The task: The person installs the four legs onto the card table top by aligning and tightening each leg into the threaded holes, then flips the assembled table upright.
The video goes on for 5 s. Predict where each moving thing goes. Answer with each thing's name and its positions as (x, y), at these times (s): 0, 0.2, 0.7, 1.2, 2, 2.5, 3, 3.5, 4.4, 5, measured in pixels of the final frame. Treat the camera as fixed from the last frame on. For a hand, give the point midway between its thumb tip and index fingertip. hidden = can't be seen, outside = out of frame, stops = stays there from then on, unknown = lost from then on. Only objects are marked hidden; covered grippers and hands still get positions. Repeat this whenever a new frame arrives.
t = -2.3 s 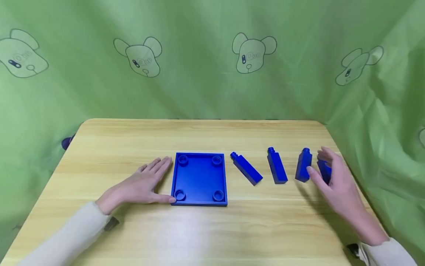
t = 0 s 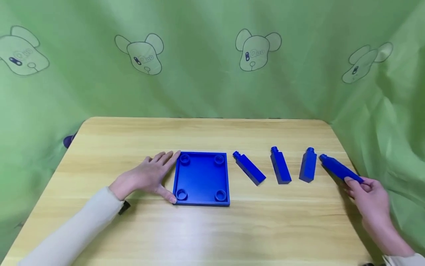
blue plastic table leg: (341, 170) (343, 170) (355, 170) (350, 166) (297, 156) (264, 154) (227, 148) (205, 146) (187, 147) (183, 149)
right hand: (357, 178) (362, 176) (376, 170) (364, 161) (311, 152) (279, 147) (244, 142) (219, 140) (200, 139) (196, 143)

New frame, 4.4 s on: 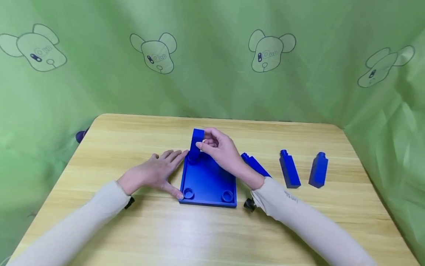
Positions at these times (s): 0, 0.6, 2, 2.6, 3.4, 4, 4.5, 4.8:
right hand: (209, 139) (204, 143) (203, 142) (201, 140) (201, 140) (202, 142) stops

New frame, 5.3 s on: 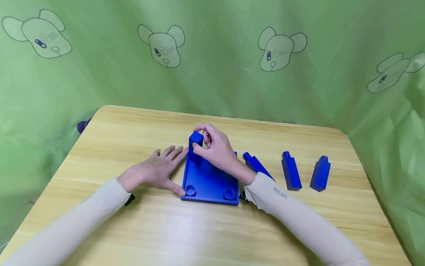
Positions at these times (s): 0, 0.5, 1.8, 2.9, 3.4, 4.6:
right hand: (205, 138) (205, 140) (238, 142) (336, 166) (335, 177) (337, 181)

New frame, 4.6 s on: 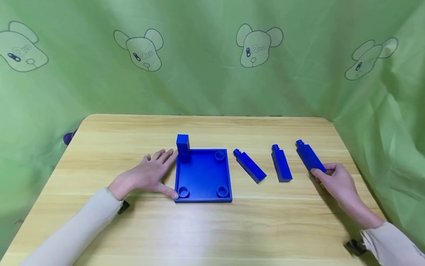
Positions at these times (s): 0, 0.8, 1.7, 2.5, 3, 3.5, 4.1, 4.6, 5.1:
blue plastic table leg: (310, 157) (322, 154) (304, 143) (257, 138) (238, 142) (228, 142) (224, 145) stops
right hand: (326, 169) (346, 151) (324, 135) (273, 130) (254, 132) (244, 131) (238, 134) (234, 136) (233, 137)

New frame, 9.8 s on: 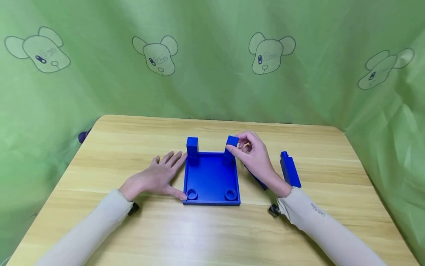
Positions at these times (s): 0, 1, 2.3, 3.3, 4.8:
blue plastic table leg: (290, 170) (290, 170) (290, 170) (289, 170) (307, 168)
right hand: (241, 144) (239, 143) (297, 160) (302, 176) (328, 161)

